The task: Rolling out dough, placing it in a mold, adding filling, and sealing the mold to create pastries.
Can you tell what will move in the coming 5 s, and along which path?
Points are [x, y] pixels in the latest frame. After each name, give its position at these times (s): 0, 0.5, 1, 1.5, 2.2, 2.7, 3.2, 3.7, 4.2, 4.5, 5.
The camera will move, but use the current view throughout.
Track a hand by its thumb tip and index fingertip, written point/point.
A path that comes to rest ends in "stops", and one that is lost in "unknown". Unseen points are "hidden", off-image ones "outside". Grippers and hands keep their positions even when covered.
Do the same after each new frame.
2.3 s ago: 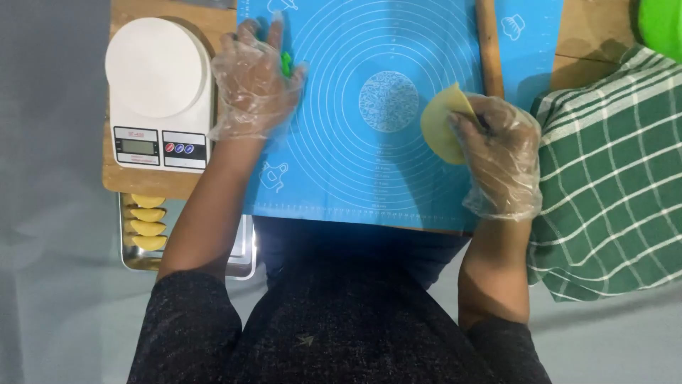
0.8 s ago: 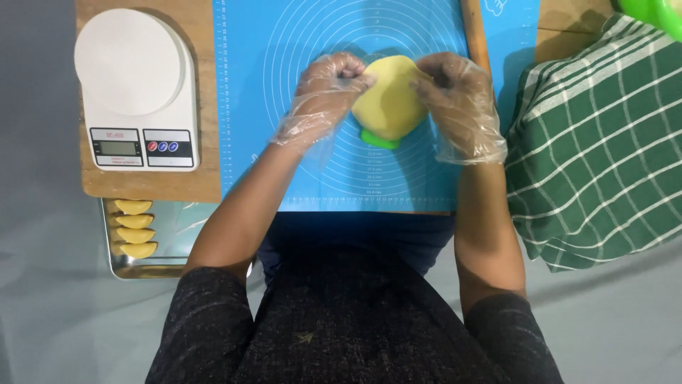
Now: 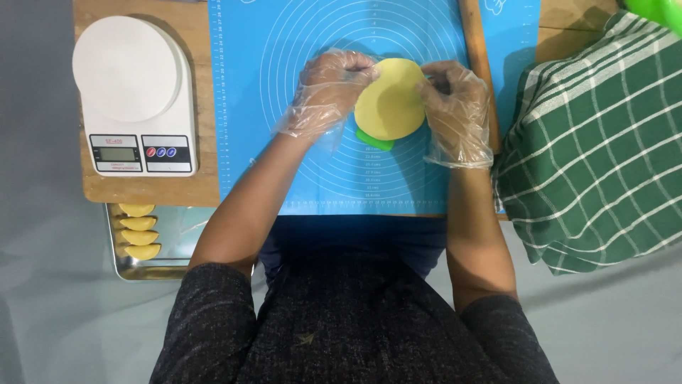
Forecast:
round yellow dough sheet: [391, 99] [392, 103] [392, 99] [390, 101] [389, 103] [391, 110] [393, 103] [370, 17] [369, 13] [371, 18] [373, 19]
green plastic pastry mold: [385, 111] [385, 111] [388, 103] [390, 102] [385, 107] [386, 114] [384, 103] [358, 11] [355, 4] [362, 4] [365, 3]
left hand: [375, 70]/[379, 73] [376, 82]/[370, 54] [399, 123]/[391, 127] [392, 134]/[396, 129] [361, 93]/[350, 68] [364, 94]/[351, 83] [378, 87]/[382, 82] [351, 9]/outside [352, 24]/outside [351, 14]/outside [353, 17]/outside
right hand: [421, 81]/[421, 71] [425, 92]/[426, 75] [423, 99]/[426, 81] [423, 103]/[425, 84] [410, 107]/[429, 82] [409, 118]/[431, 81] [409, 102]/[435, 57] [398, 51]/[405, 15] [347, 64]/[359, 37] [384, 60]/[364, 50] [344, 65]/[360, 44]

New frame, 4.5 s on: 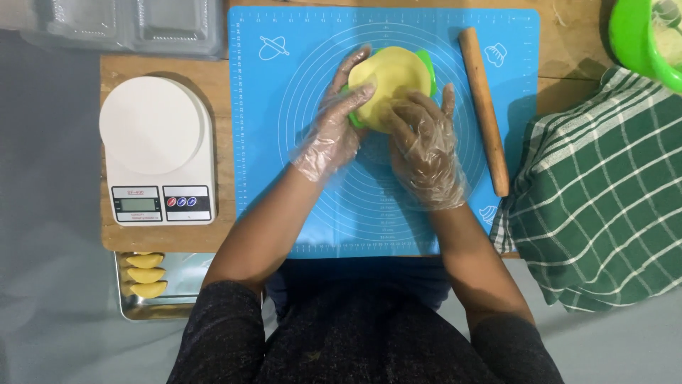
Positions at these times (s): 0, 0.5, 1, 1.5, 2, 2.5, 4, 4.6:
left hand: [372, 85]/[367, 47] [375, 88]/[375, 51] [393, 80]/[378, 57] [368, 82]/[367, 66] [367, 82]/[370, 60] [364, 83]/[379, 57] [355, 74]/[370, 53] [367, 78]/[370, 53]
right hand: [402, 122]/[385, 115] [363, 126]/[379, 108] [366, 121]/[380, 101] [372, 122]/[376, 106] [396, 119]/[375, 104] [366, 124]/[387, 98] [396, 115]/[376, 109] [378, 130]/[380, 112]

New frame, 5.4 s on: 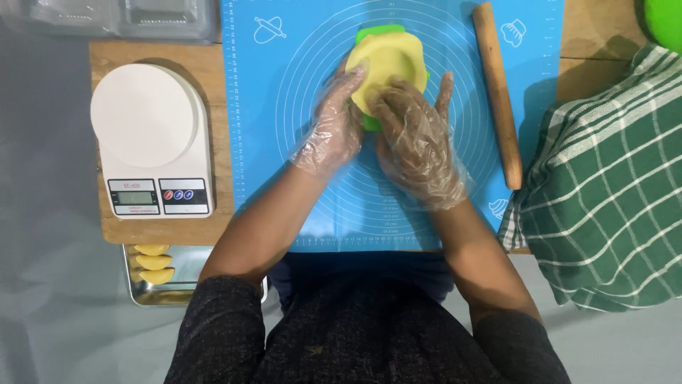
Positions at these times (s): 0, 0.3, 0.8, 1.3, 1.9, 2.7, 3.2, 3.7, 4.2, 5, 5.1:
round yellow dough sheet: [386, 73] [391, 69] [388, 67] [396, 67] [389, 73] [387, 78] [379, 80] [383, 81] [385, 86] [395, 107] [396, 107]
green plastic pastry mold: [385, 76] [389, 68] [386, 69] [395, 67] [390, 75] [385, 75] [378, 77] [382, 78] [384, 82] [395, 100] [396, 100]
left hand: [362, 66]/[374, 43] [363, 69]/[382, 46] [360, 63]/[383, 54] [341, 57]/[371, 29] [336, 57]/[366, 44] [339, 56]/[368, 35] [344, 60]/[356, 46] [349, 62]/[363, 45] [352, 63]/[362, 47] [377, 84]/[383, 60] [381, 83]/[389, 51]
right hand: [399, 118]/[373, 102] [375, 108]/[372, 97] [405, 109]/[377, 98] [359, 110]/[382, 79] [376, 105]/[374, 92] [370, 116]/[371, 96] [367, 126]/[365, 103] [370, 130]/[374, 96] [367, 136]/[370, 95] [435, 86]/[435, 88] [440, 85]/[437, 88]

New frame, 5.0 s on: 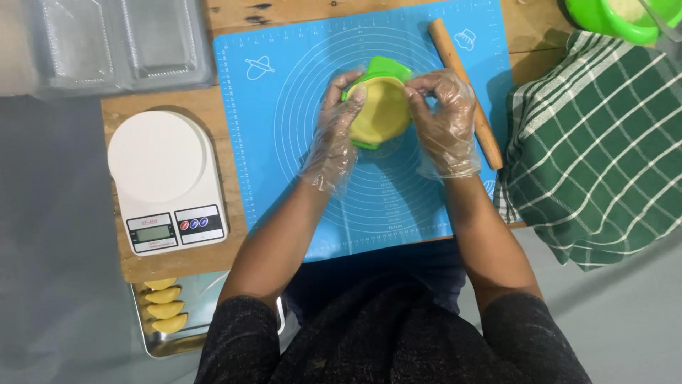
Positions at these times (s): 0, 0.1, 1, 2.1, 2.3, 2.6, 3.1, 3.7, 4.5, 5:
round yellow dough sheet: [379, 110] [380, 110] [385, 120] [381, 120] [382, 121] [383, 121] [382, 121] [385, 116] [385, 126] [381, 120]
green plastic pastry mold: [378, 103] [379, 103] [383, 113] [382, 111] [382, 112] [382, 112] [379, 116] [384, 114] [383, 123] [379, 116]
left hand: [361, 91]/[363, 73] [365, 90]/[365, 66] [376, 98]/[376, 88] [378, 96]/[381, 98] [375, 95]/[377, 99] [376, 95]/[378, 96] [369, 93]/[368, 90] [371, 96]/[367, 82] [380, 101]/[371, 93] [369, 92]/[365, 93]
right hand: [409, 87]/[409, 89] [413, 85]/[411, 89] [409, 88]/[412, 90] [403, 100]/[397, 102] [401, 97]/[403, 95] [406, 90]/[408, 93] [404, 88]/[405, 89] [404, 95]/[414, 87] [419, 85]/[411, 94] [400, 98]/[406, 94]

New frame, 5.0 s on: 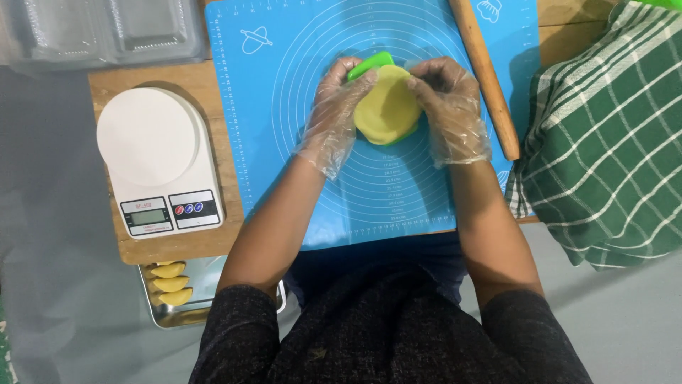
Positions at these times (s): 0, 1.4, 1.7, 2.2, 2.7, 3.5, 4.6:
round yellow dough sheet: [387, 103] [377, 78] [373, 75] [376, 75] [375, 75] [377, 74] [368, 72]
green plastic pastry mold: [385, 99] [373, 77] [369, 74] [372, 74] [371, 74] [373, 73] [365, 72]
left hand: [373, 71]/[370, 71] [351, 62]/[346, 45] [345, 59]/[339, 42] [348, 59]/[340, 44] [347, 60]/[341, 41] [350, 60]/[342, 44] [343, 46]/[326, 38]
right hand: [409, 79]/[416, 74] [352, 121]/[364, 77] [348, 127]/[352, 87] [361, 110]/[369, 75] [351, 125]/[353, 90] [354, 111]/[369, 74] [365, 117]/[361, 97]

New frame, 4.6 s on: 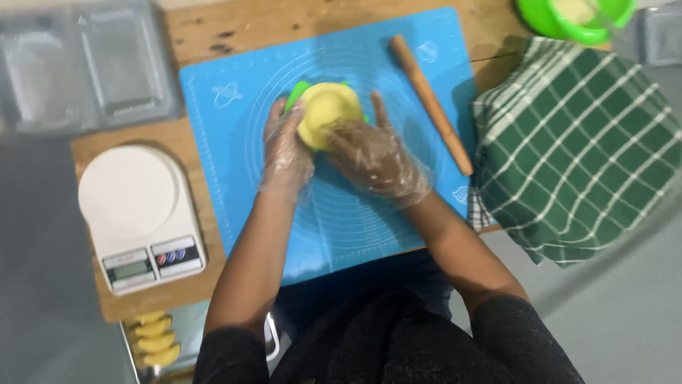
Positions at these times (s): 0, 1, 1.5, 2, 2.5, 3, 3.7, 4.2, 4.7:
round yellow dough sheet: [328, 115] [296, 98] [327, 70] [430, 39] [455, 35] [469, 20] outside outside outside
green plastic pastry mold: [326, 115] [298, 99] [330, 72] [431, 41] [456, 36] [470, 23] outside outside outside
metal spoon: [604, 18] outside outside outside outside outside outside outside outside
left hand: [303, 96]/[289, 91] [261, 80]/[264, 73] [301, 48]/[298, 40] [404, 15]/[399, 11] [431, 8]/[425, 10] outside outside outside outside
right hand: [330, 154]/[324, 137] outside outside outside outside outside outside unknown

